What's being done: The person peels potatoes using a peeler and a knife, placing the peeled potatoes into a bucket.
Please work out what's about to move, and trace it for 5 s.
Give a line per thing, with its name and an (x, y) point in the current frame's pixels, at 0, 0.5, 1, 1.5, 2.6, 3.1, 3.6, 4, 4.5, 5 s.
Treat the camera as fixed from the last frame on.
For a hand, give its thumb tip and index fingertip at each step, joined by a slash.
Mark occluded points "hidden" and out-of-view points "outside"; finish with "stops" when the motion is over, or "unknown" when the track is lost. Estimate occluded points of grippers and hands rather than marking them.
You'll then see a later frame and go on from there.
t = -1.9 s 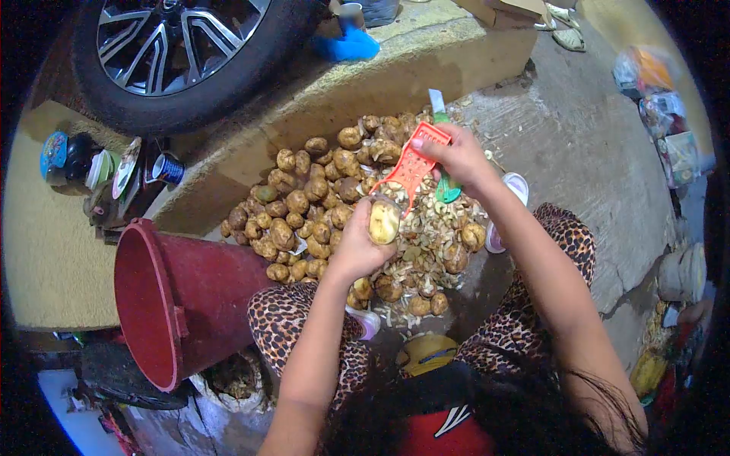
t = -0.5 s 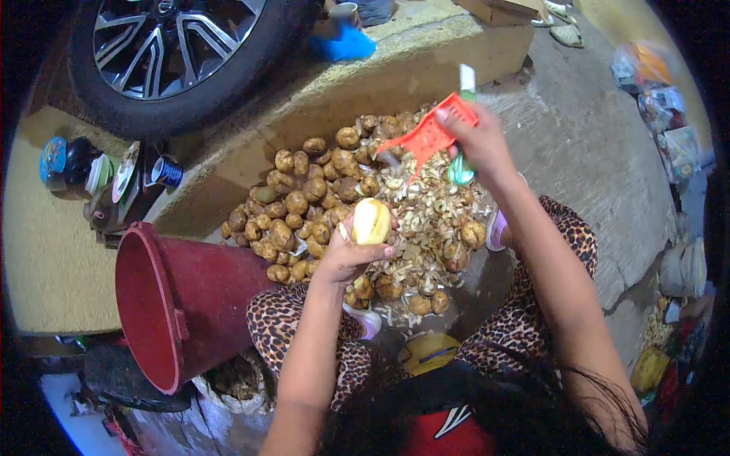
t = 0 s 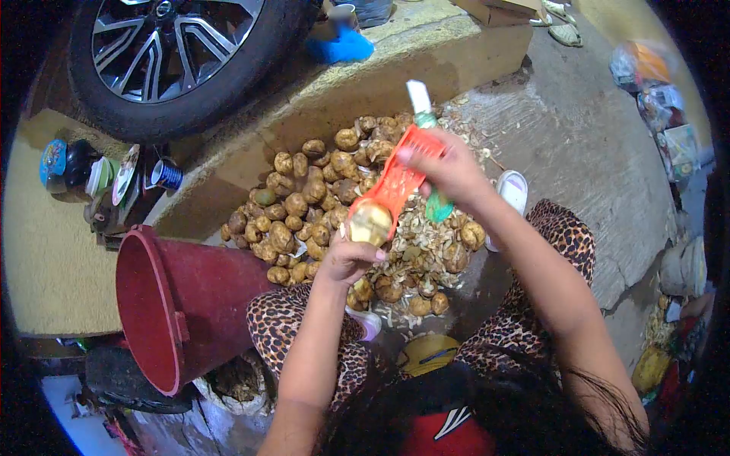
orange plastic peeler: (401, 178) (425, 147) (401, 185) (416, 154) (393, 188) (415, 163) (386, 164) (377, 177) (399, 141) (381, 173)
green-handled knife: (428, 130) (461, 111) (429, 140) (450, 132) (421, 140) (442, 129) (416, 127) (401, 137) (426, 109) (400, 123)
small peeled potato: (370, 225) (371, 223) (378, 226) (374, 229) (371, 227) (362, 214) (356, 215) (353, 218) (311, 237) (154, 326)
left hand: (380, 257)/(382, 209) (394, 243)/(380, 207) (392, 242)/(384, 210) (379, 238)/(370, 208) (388, 243)/(380, 206) (387, 229)/(357, 197) (381, 226)/(361, 198) (371, 229)/(356, 206) (332, 248)/(313, 223) (154, 313)/(125, 316)
right hand: (403, 149)/(407, 152) (429, 125)/(438, 134) (405, 155)/(409, 158) (417, 137)/(420, 142) (398, 157)/(402, 159) (418, 140)/(422, 144) (389, 137)/(392, 142) (376, 155)/(381, 160) (400, 122)/(406, 126) (377, 153)/(393, 155)

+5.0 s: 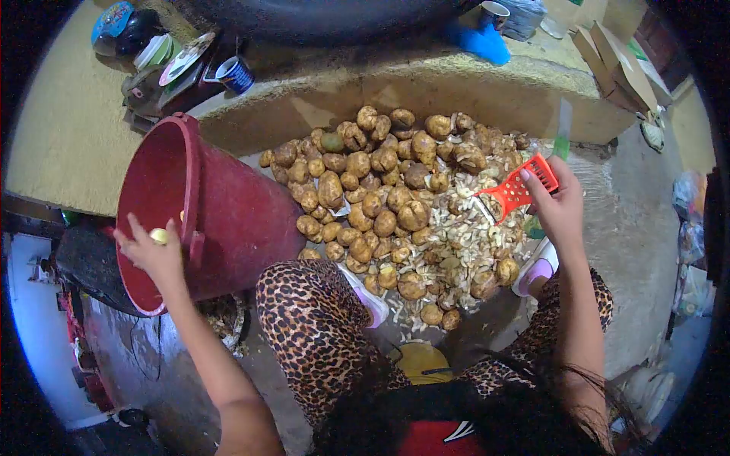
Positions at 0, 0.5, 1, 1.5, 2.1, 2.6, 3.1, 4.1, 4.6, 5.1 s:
orange plastic peeler: (517, 189) (526, 188) (526, 200) (521, 200) (517, 189) (519, 178) (510, 265) (505, 231) (532, 220) (527, 215)
green-handled knife: (558, 157) (557, 156) (556, 161) (548, 162) (542, 151) (547, 153) (520, 212) (539, 204) (563, 190) (549, 184)
large brown potato: (360, 217) (360, 217) (360, 217) (356, 216) (360, 213) (368, 142) (438, 190) (475, 201) (478, 208) (455, 197)
left hand: (165, 220)/(128, 212) (354, 196)/(355, 187) (351, 218)/(354, 218) (356, 209)/(352, 216) (371, 215)/(363, 206) (333, 133)/(378, 119) (409, 168)/(453, 177) (457, 177)/(471, 175) (459, 184)/(472, 183) (437, 170)/(448, 173)
right hand: (526, 170)/(534, 179) (532, 172)/(543, 179) (533, 185)/(545, 190) (527, 184)/(539, 189) (522, 174)/(536, 180) (527, 153)/(525, 158) (507, 256)/(517, 247) (519, 204)/(515, 210) (545, 191)/(541, 196) (529, 210)/(531, 205)

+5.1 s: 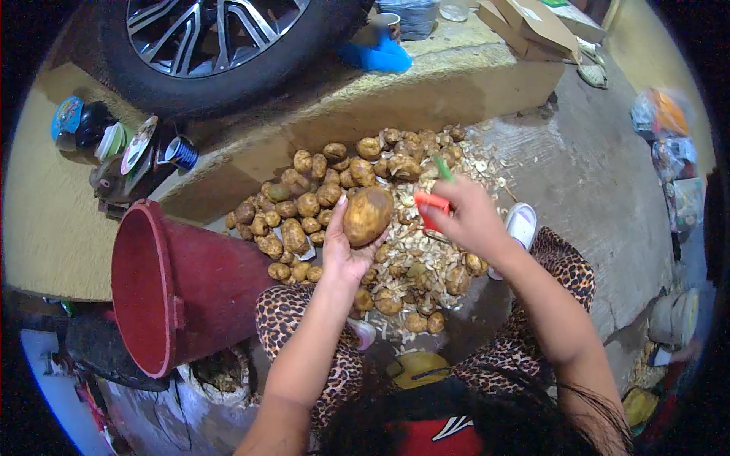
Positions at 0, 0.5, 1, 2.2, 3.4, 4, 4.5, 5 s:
orange plastic peeler: (431, 211) (394, 252) (386, 244) (400, 244) (379, 226) (437, 214) (420, 199) (386, 255)
green-handled knife: (446, 174) (399, 227) (392, 218) (400, 192) (390, 210) (446, 173) (445, 150) (388, 237)
large brown potato: (367, 215) (363, 212) (351, 208) (347, 207) (346, 209) (334, 204) (341, 212) (346, 213)
left hand: (341, 198)/(359, 195) (331, 195)/(343, 191) (329, 189)/(329, 190) (319, 186)/(330, 181) (325, 186)/(348, 187) (301, 188)/(330, 181) (309, 194)/(354, 192) (318, 187)/(353, 188)
right hand: (431, 206)/(434, 200) (404, 256)/(402, 250) (399, 250)/(396, 242) (389, 230)/(400, 230) (400, 231)/(393, 225) (433, 201)/(440, 196) (422, 178)/(425, 174) (404, 253)/(400, 252)

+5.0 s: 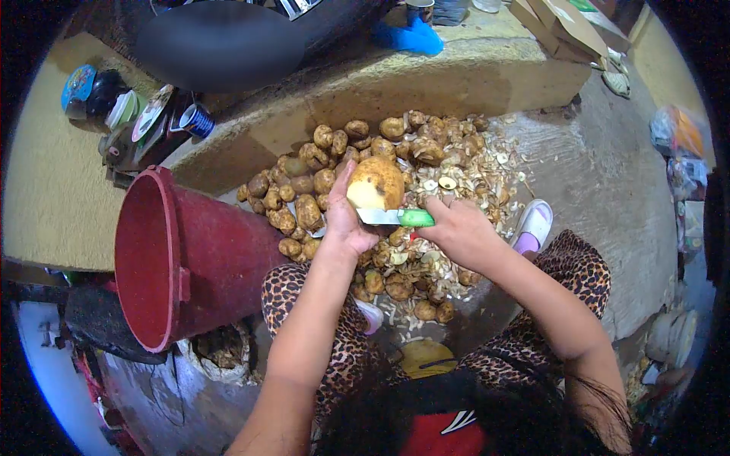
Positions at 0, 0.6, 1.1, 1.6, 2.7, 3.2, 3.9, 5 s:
orange plastic peeler: (413, 236) (417, 247) hidden hidden (485, 149) (486, 169) (467, 169) (491, 132)
green-handled knife: (416, 218) (418, 221) (422, 209) (422, 199) (519, 148) (517, 134) (494, 140) (526, 107)
large brown potato: (375, 188) (380, 195) (385, 194) (383, 197) (379, 188) (378, 194) (407, 204) (406, 210)
left hand: (348, 159)/(384, 163) (358, 166)/(391, 173) (361, 165)/(395, 171) (359, 168)/(397, 181) (343, 168)/(393, 162) (355, 210)/(388, 163) (377, 171)/(420, 182) (380, 178)/(414, 185)
right hand: (432, 236)/(428, 234) (433, 246)/(431, 241) (435, 223)/(436, 221) (429, 214)/(431, 205) (507, 124)/(497, 127) (498, 139)/(496, 144) (472, 144)/(474, 147) (483, 129)/(493, 119)

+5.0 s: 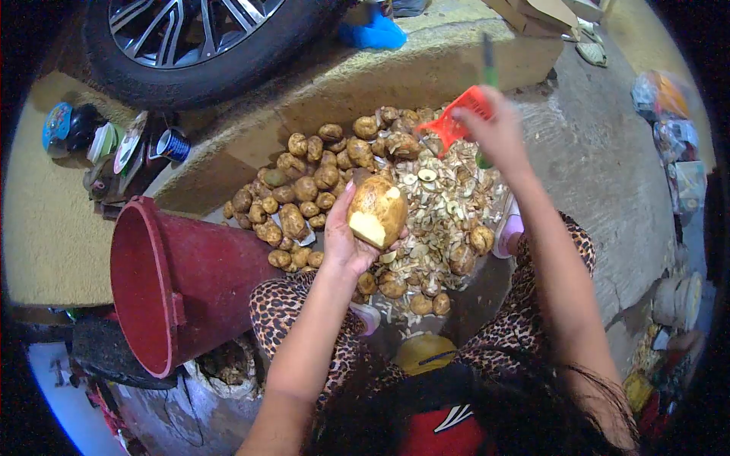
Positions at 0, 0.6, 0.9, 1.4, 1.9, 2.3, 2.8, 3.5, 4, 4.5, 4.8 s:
orange plastic peeler: (455, 121) (407, 179) (449, 122) (463, 116) (420, 173) (416, 178) (475, 122) (437, 181) (454, 269) (420, 295) (395, 305)
green-handled knife: (489, 89) (434, 131) (486, 95) (500, 87) (442, 120) (438, 122) (510, 97) (467, 151) (494, 285) (453, 289) (422, 267)
large brown potato: (378, 212) (377, 202) (374, 206) (375, 209) (384, 210) (381, 210) (387, 224) (386, 234) (340, 323) (355, 308) (376, 306)
left hand: (346, 184)/(383, 185) (347, 176)/(387, 180) (346, 176)/(385, 178) (345, 177)/(385, 180) (357, 180)/(392, 185) (355, 177)/(388, 177) (369, 187)/(397, 193) (368, 208)/(392, 203) (317, 313)/(342, 297) (323, 291)/(356, 282) (358, 291)/(382, 284)
right hand: (445, 119)/(456, 107) (409, 155)/(415, 153) (456, 105)/(461, 106) (461, 102)/(473, 103) (418, 153)/(427, 148) (413, 160)/(423, 155) (473, 104)/(482, 104) (445, 165)/(445, 159) (471, 250)/(464, 252) (428, 276)/(422, 274) (395, 290)/(397, 275)

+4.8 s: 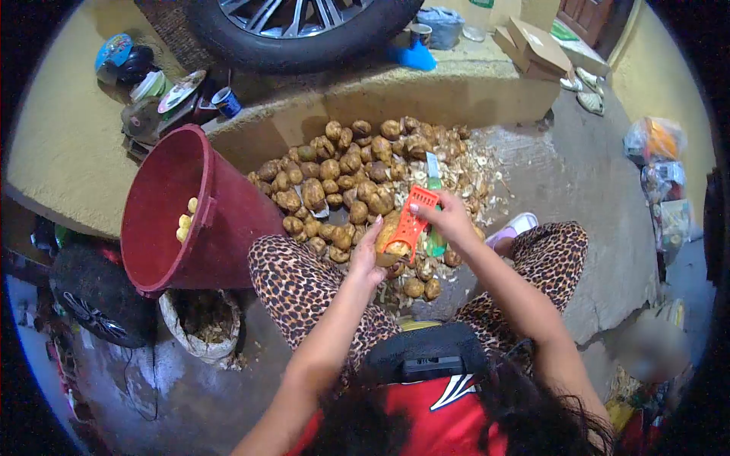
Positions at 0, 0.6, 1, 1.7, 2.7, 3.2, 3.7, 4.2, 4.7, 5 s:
orange plastic peeler: (411, 225) (427, 204) (410, 225) (453, 190) (423, 218) (439, 201) (443, 200) (459, 182) (432, 213) (460, 199)
green-handled knife: (435, 194) (453, 179) (435, 190) (478, 185) (447, 184) (464, 173) (466, 180) (488, 163) (458, 182) (476, 164)
large brown potato: (390, 239) (400, 243) (397, 244) (406, 243) (398, 236) (411, 240) (412, 237) (414, 246) (408, 236) (411, 237)
left hand: (379, 220)/(397, 222) (386, 220)/(401, 223) (388, 220)/(400, 222) (393, 222)/(403, 222) (390, 224)/(406, 221) (408, 273)/(410, 221) (416, 263)/(412, 213) (415, 278)/(413, 219) (420, 266)/(406, 210) (421, 268)/(411, 215)
right hand: (414, 207)/(415, 202) (434, 185)/(436, 184) (412, 209)/(415, 204) (462, 173)/(459, 178) (427, 196)/(428, 193) (445, 179)/(445, 181) (449, 176)/(445, 183) (465, 164)/(467, 167) (435, 189)/(436, 194) (461, 175)/(461, 176)

